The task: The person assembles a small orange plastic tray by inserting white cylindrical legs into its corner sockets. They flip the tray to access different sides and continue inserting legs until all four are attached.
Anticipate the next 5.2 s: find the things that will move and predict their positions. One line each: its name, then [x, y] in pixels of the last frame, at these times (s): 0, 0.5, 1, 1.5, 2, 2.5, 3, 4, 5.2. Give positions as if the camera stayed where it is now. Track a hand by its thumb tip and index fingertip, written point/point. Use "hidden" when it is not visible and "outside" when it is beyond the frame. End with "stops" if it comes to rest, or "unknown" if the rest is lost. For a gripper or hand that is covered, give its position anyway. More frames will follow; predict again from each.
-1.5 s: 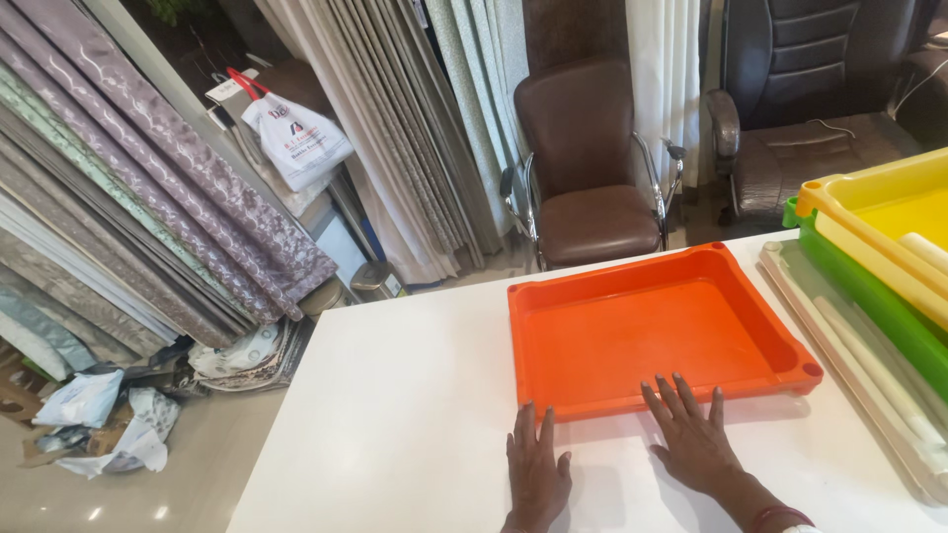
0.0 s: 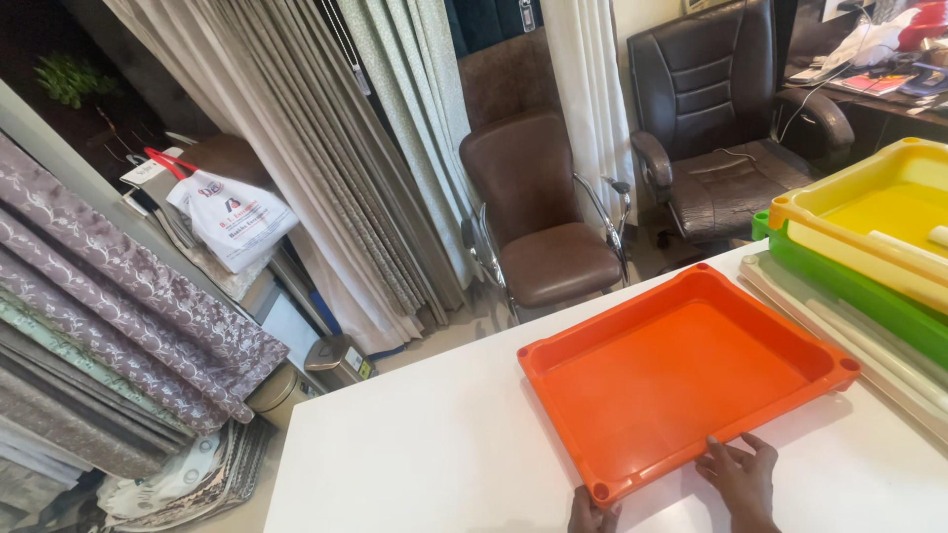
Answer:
orange plastic tray: [684, 379] [690, 365] [698, 356] [680, 300] [647, 326] [647, 363] [674, 361] [691, 361] [702, 334]
left hand: [619, 491]/[603, 464] [615, 471]/[569, 434] [624, 462]/[603, 404] [643, 402]/[582, 356] [607, 395]/[558, 392] [588, 419]/[563, 439] [632, 435]/[617, 470] [673, 463]/[638, 448] [698, 451]/[679, 444]
right hand: [712, 439]/[743, 439] [705, 393]/[705, 395] [707, 358]/[708, 353] [685, 369]/[709, 318] [698, 405]/[738, 399] [715, 425]/[730, 409] [756, 426]/[808, 424] [777, 437]/[840, 399] outside

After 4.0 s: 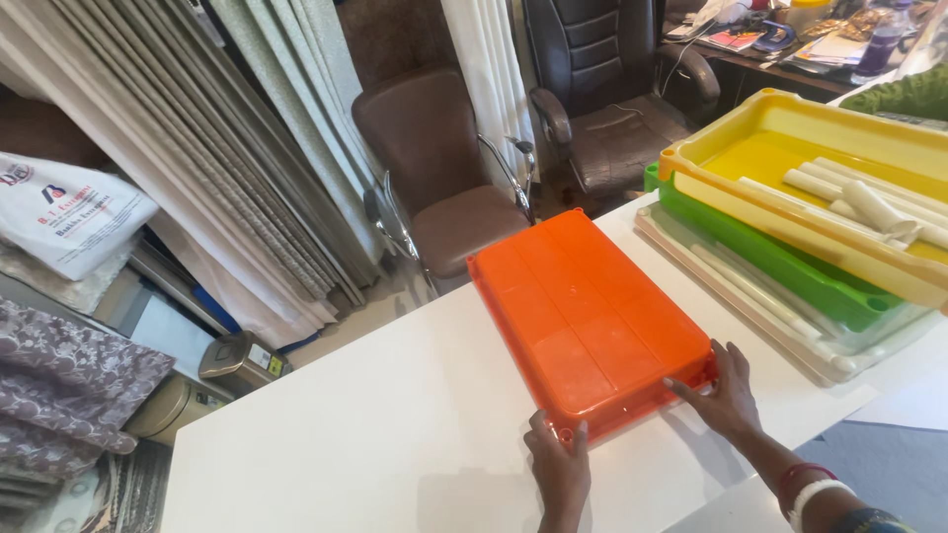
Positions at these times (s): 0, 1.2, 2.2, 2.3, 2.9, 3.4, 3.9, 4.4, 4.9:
orange plastic tray: [590, 323] [595, 297] [606, 291] [604, 289] [602, 279] [603, 275] [599, 279] stops
short white cylindrical leg: [880, 212] [841, 194] [601, 381] [600, 380] [594, 370] stops
left hand: [580, 425]/[549, 416] [601, 408]/[584, 405] [604, 394]/[595, 380] [606, 396]/[595, 383] [600, 388]/[591, 376] [598, 390]/[594, 382] [607, 396]/[592, 378] [592, 389]/[590, 386] [595, 394]/[586, 385]
right hand: [665, 382]/[712, 338] [842, 211]/[852, 203] [602, 388]/[598, 372] [602, 385]/[597, 369] [596, 387]/[591, 364] [598, 390]/[589, 366] [595, 385]/[595, 365] [584, 387]/[590, 357] [589, 380]/[584, 353]

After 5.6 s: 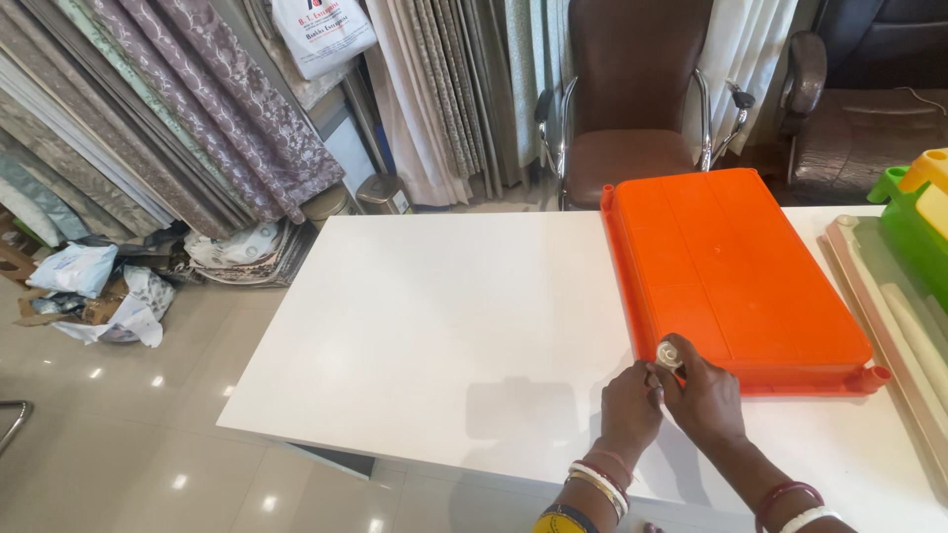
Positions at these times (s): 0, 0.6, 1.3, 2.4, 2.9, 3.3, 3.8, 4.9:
orange plastic tray: [736, 278] [739, 289] [763, 309] [705, 292] [707, 291] [701, 290] [703, 291] [715, 305]
short white cylindrical leg: [667, 358] [658, 363] [656, 367] [641, 379] [640, 391] [634, 392] [644, 381] [642, 393]
left hand: [656, 387]/[653, 375] [652, 388]/[647, 376] [646, 394]/[645, 382] [636, 408]/[631, 401] [642, 409]/[637, 395] [639, 407]/[635, 393] [641, 396]/[637, 400] [636, 409]/[637, 401]
right hand: [654, 369]/[667, 342] [656, 372]/[658, 347] [653, 375]/[659, 348] [631, 390]/[640, 358] [645, 398]/[639, 374] [636, 397]/[646, 375] [648, 395]/[645, 355] [644, 407]/[666, 356]

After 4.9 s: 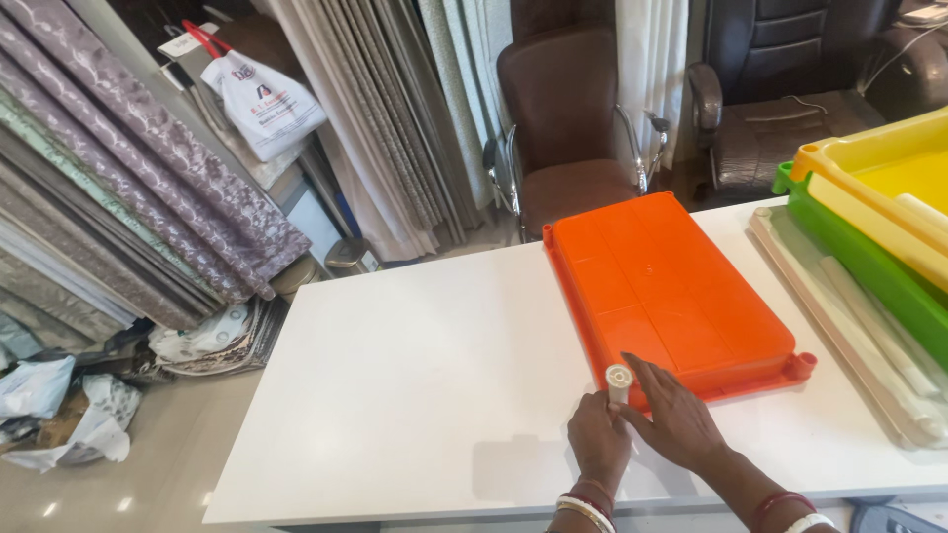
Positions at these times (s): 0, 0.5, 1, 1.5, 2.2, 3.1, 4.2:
short white cylindrical leg: hidden outside outside outside outside outside [756, 307]
left hand: [615, 408]/[615, 401] [695, 397]/[667, 354] [746, 364]/[709, 336] [917, 307]/[860, 279] outside outside [748, 329]/[732, 334]
right hand: [620, 404]/[631, 352] [736, 392]/[746, 351] [823, 388]/[812, 342] outside outside outside [743, 375]/[757, 331]

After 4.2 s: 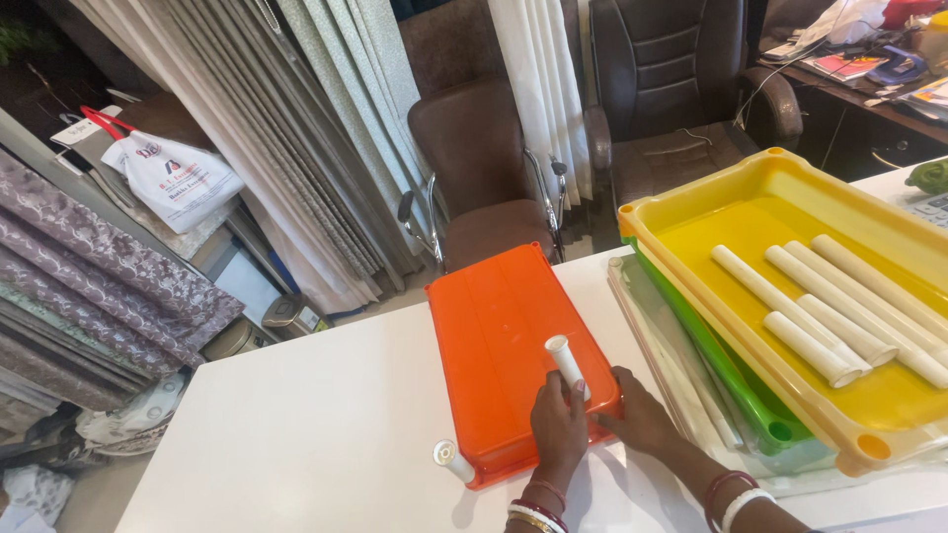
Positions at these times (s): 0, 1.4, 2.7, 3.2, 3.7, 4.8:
orange plastic tray: [518, 355] [486, 368] [487, 370] [488, 369] [491, 365] [490, 357]
short white cylindrical leg: [567, 366] [587, 401] [576, 409] [582, 408] [592, 407] [584, 405]
left hand: [579, 382]/[570, 385] [587, 425]/[583, 410] [596, 429]/[588, 420] [608, 431]/[599, 418] [607, 429]/[600, 417] [604, 421]/[591, 402]
right hand: [599, 420]/[614, 373] [590, 401]/[596, 373] [579, 415]/[580, 398] [587, 417]/[586, 384] [589, 411]/[603, 389] [590, 408]/[586, 374]

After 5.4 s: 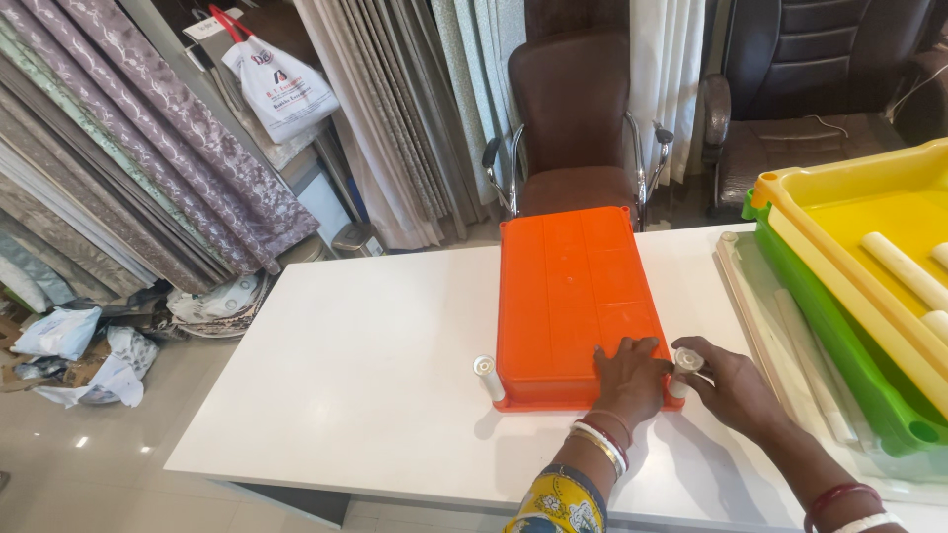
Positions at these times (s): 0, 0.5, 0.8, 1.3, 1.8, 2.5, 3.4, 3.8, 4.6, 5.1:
orange plastic tray: [578, 303] [579, 307] [577, 302] [577, 306] [578, 307] [579, 308] [575, 309] [579, 309] [565, 318] [562, 299]
short white cylindrical leg: [683, 370] [685, 357] [676, 346] [675, 350] [680, 348] [686, 346] [687, 348] [684, 367] stops
left hand: [673, 393]/[674, 376] [679, 399]/[675, 375] [675, 396]/[672, 373] [677, 402]/[671, 376] [685, 399]/[669, 376] [680, 401]/[667, 377] [675, 400]/[668, 379] [644, 391]/[639, 353] [674, 391]/[645, 370] [634, 363]/[582, 341]
right hand: [680, 376]/[679, 343] [676, 374]/[677, 347] [678, 372]/[680, 351] [679, 377]/[679, 353] [677, 376]/[668, 351] [671, 380]/[667, 355] [680, 380]/[675, 347] [675, 394]/[673, 354] [659, 381]/[646, 361] [649, 349]/[639, 326]

